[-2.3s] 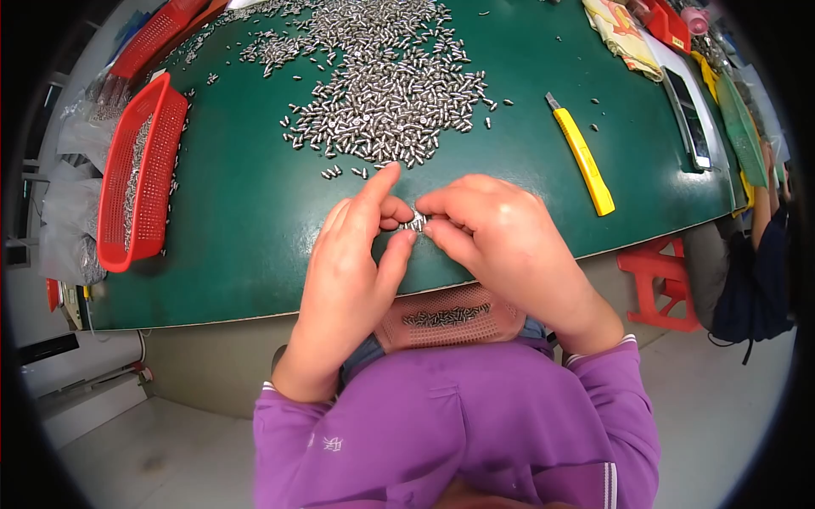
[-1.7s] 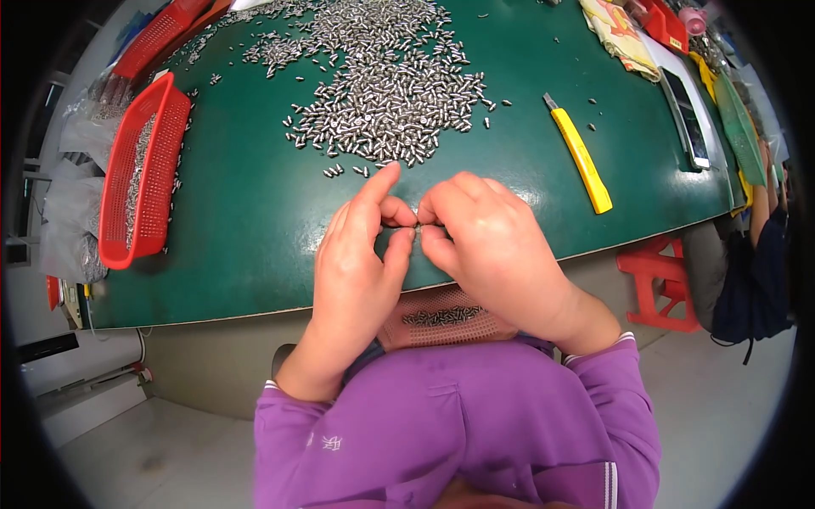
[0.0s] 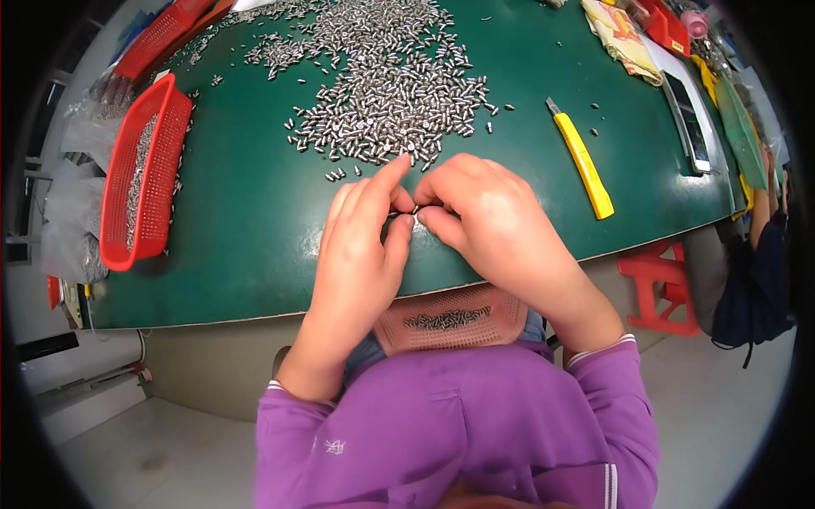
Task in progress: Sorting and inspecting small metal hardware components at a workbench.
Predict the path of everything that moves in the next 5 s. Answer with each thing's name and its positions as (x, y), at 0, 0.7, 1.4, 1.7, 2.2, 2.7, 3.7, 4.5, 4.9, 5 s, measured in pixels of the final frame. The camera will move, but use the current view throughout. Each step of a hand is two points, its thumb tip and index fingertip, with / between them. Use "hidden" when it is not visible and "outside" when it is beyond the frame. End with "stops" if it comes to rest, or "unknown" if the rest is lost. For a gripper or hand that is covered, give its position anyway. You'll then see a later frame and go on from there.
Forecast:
small bunch of silver metal pins: (414, 213) (400, 215) (407, 228) (409, 227) (407, 225) (409, 225) (407, 225) (413, 234) (410, 230) (407, 230)
left hand: (399, 221)/(404, 160) (391, 221)/(389, 152) (392, 232)/(395, 168) (392, 228)/(397, 168) (388, 232)/(389, 167) (393, 236)/(385, 162) (394, 230)/(381, 161) (394, 246)/(388, 170) (388, 237)/(400, 181) (385, 236)/(396, 181)
right hand: (433, 212)/(430, 198) (422, 218)/(427, 207) (429, 228)/(425, 215) (432, 228)/(424, 214) (433, 226)/(432, 215) (430, 230)/(427, 213) (426, 228)/(424, 216) (430, 239)/(427, 217) stops

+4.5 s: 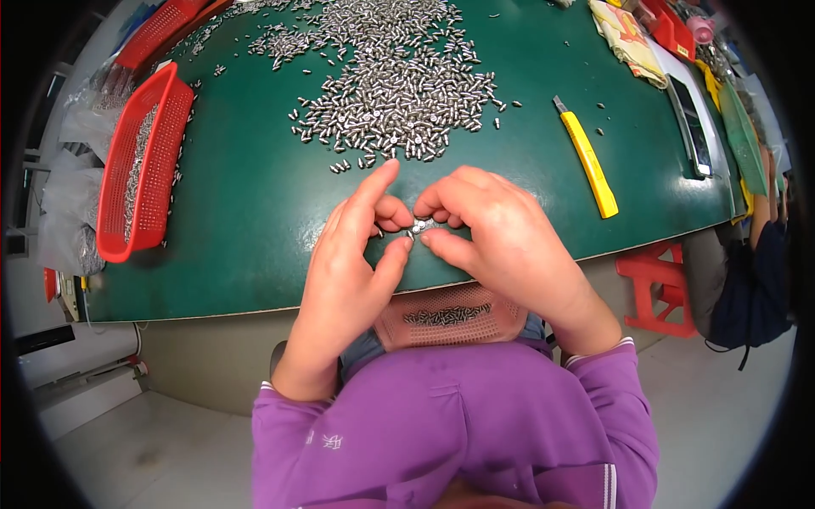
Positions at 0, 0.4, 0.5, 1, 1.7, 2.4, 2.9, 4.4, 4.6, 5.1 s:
left hand: (398, 240)/(394, 162) (392, 231)/(407, 174) (389, 229)/(402, 174) (371, 237)/(377, 173) (385, 234)/(373, 159) (384, 229)/(373, 158) (358, 210)/(333, 150) (390, 232)/(383, 179) (389, 232)/(382, 177) (406, 236)/(402, 172)
right hand: (434, 233)/(433, 211) (439, 231)/(435, 213) (439, 228)/(437, 215) (448, 217)/(448, 205) (434, 234)/(440, 215) (434, 233)/(439, 212) (435, 238)/(439, 216) (479, 221)/(469, 161) (476, 220)/(463, 163) (442, 230)/(428, 205)

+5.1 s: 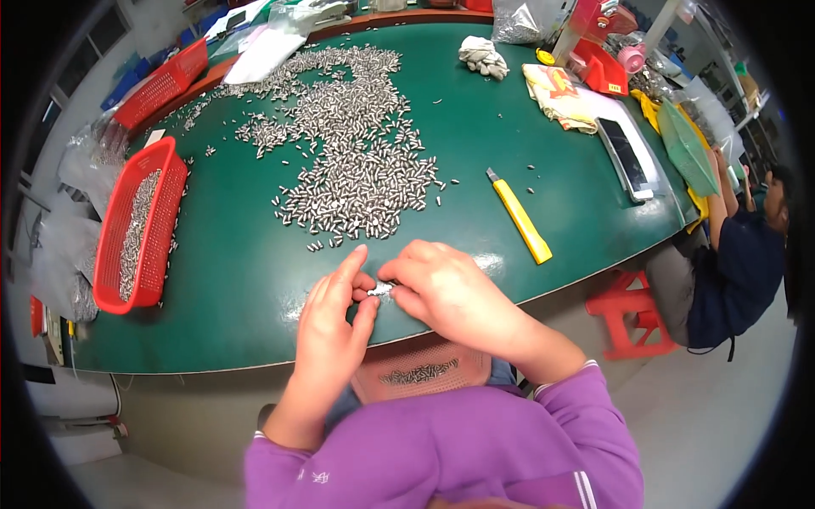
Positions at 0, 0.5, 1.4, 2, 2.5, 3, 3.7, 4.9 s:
small bunch of silver metal pins: (381, 290) (393, 318) hidden hidden hidden hidden hidden hidden
small bunch of silver metal pins: hidden hidden hidden hidden (360, 240) (378, 273) (390, 280) (379, 283)
left hand: (371, 301)/(364, 247) (385, 329)/(390, 279) outside (228, 447)/(217, 445) (346, 266)/(339, 209) (369, 283)/(369, 226) (382, 286)/(384, 248) (369, 297)/(361, 229)
right hand: (400, 293)/(387, 273) (410, 320)/(408, 308) (402, 293)/(394, 269) (410, 276)/(402, 254) (391, 252)/(386, 237) (398, 274)/(396, 264) (407, 282)/(411, 273) (395, 285)/(397, 274)

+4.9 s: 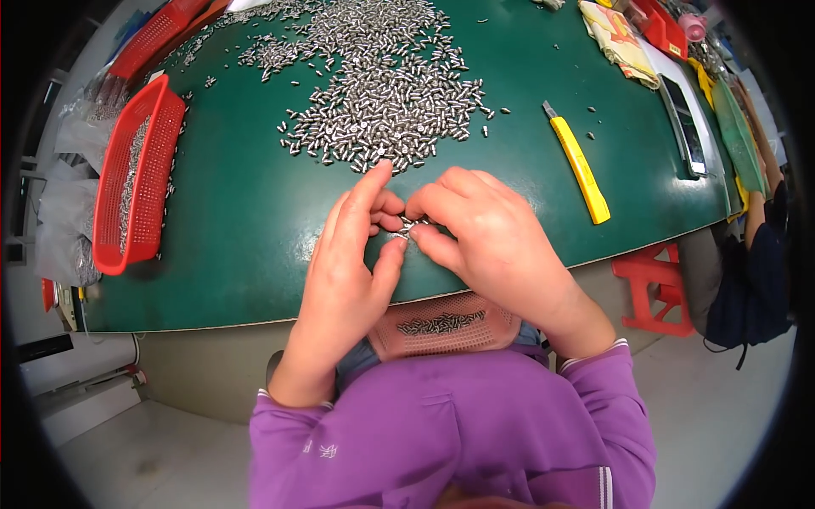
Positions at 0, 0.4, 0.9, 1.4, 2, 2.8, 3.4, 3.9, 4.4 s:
left hand: (393, 243)/(388, 161) (385, 238)/(384, 160) (382, 235)/(379, 165) (390, 238)/(398, 182) (386, 236)/(392, 180) (391, 228)/(393, 168) stops

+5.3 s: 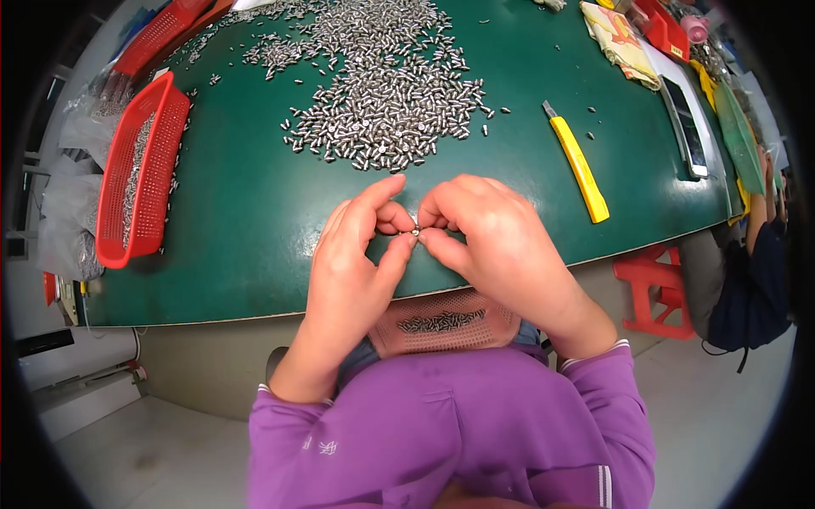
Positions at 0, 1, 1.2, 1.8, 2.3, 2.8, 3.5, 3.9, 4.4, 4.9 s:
small bunch of silver metal pins: (415, 232) (415, 226) (416, 228) (411, 229) (413, 228) (413, 229) (415, 227) (424, 248) hidden hidden
left hand: (402, 237)/(400, 179) (396, 235)/(394, 173) (395, 237)/(395, 173) (394, 241)/(385, 165) (398, 242)/(390, 165) (402, 240)/(396, 164) (393, 241)/(394, 168) (401, 253)/(412, 192) (369, 228)/(353, 154) (397, 216)/(392, 140)
right hand: (433, 235)/(436, 221) (440, 229)/(432, 214) (441, 220)/(422, 209) (439, 220)/(422, 216) (445, 226)/(430, 213) (440, 227)/(434, 214) (434, 237)/(427, 212) (432, 261)/(437, 243) (466, 216)/(459, 180) (437, 201)/(426, 188)

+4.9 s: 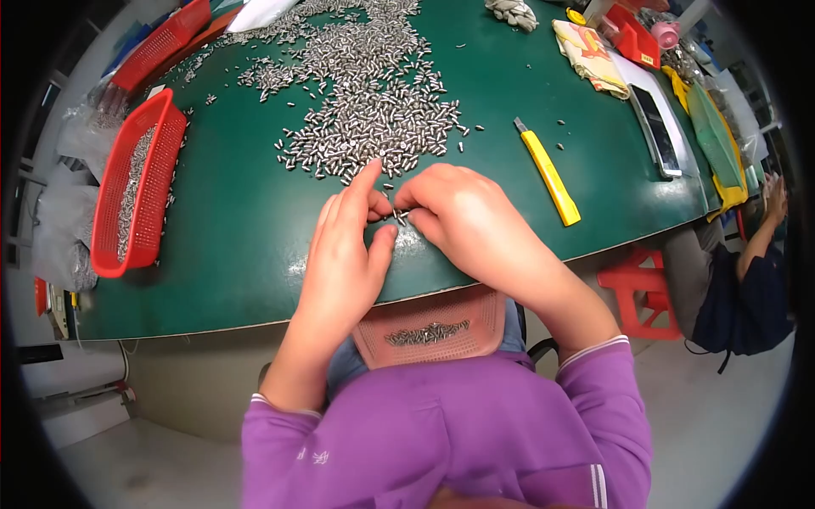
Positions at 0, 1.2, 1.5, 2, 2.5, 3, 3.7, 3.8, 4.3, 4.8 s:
small bunch of silver metal pins: (399, 215) (410, 236) (411, 239) (408, 234) (411, 235) (412, 236) (404, 240) (406, 240) (400, 235) (413, 280)
left hand: (383, 230)/(377, 158) (396, 239)/(394, 228) (395, 244)/(390, 234) (395, 238)/(390, 230) (398, 242)/(392, 236) (396, 238)/(390, 229) (395, 245)/(388, 235) (396, 245)/(389, 236) (387, 243)/(386, 234) (385, 246)/(387, 235)
right hand: (419, 214)/(409, 202) (425, 240)/(430, 232) (430, 249)/(429, 235) (424, 240)/(427, 236) (425, 244)/(429, 231) (427, 238)/(425, 228) (419, 248)/(420, 235) (419, 247)/(420, 235) (410, 243)/(419, 231) (422, 281)/(426, 268)

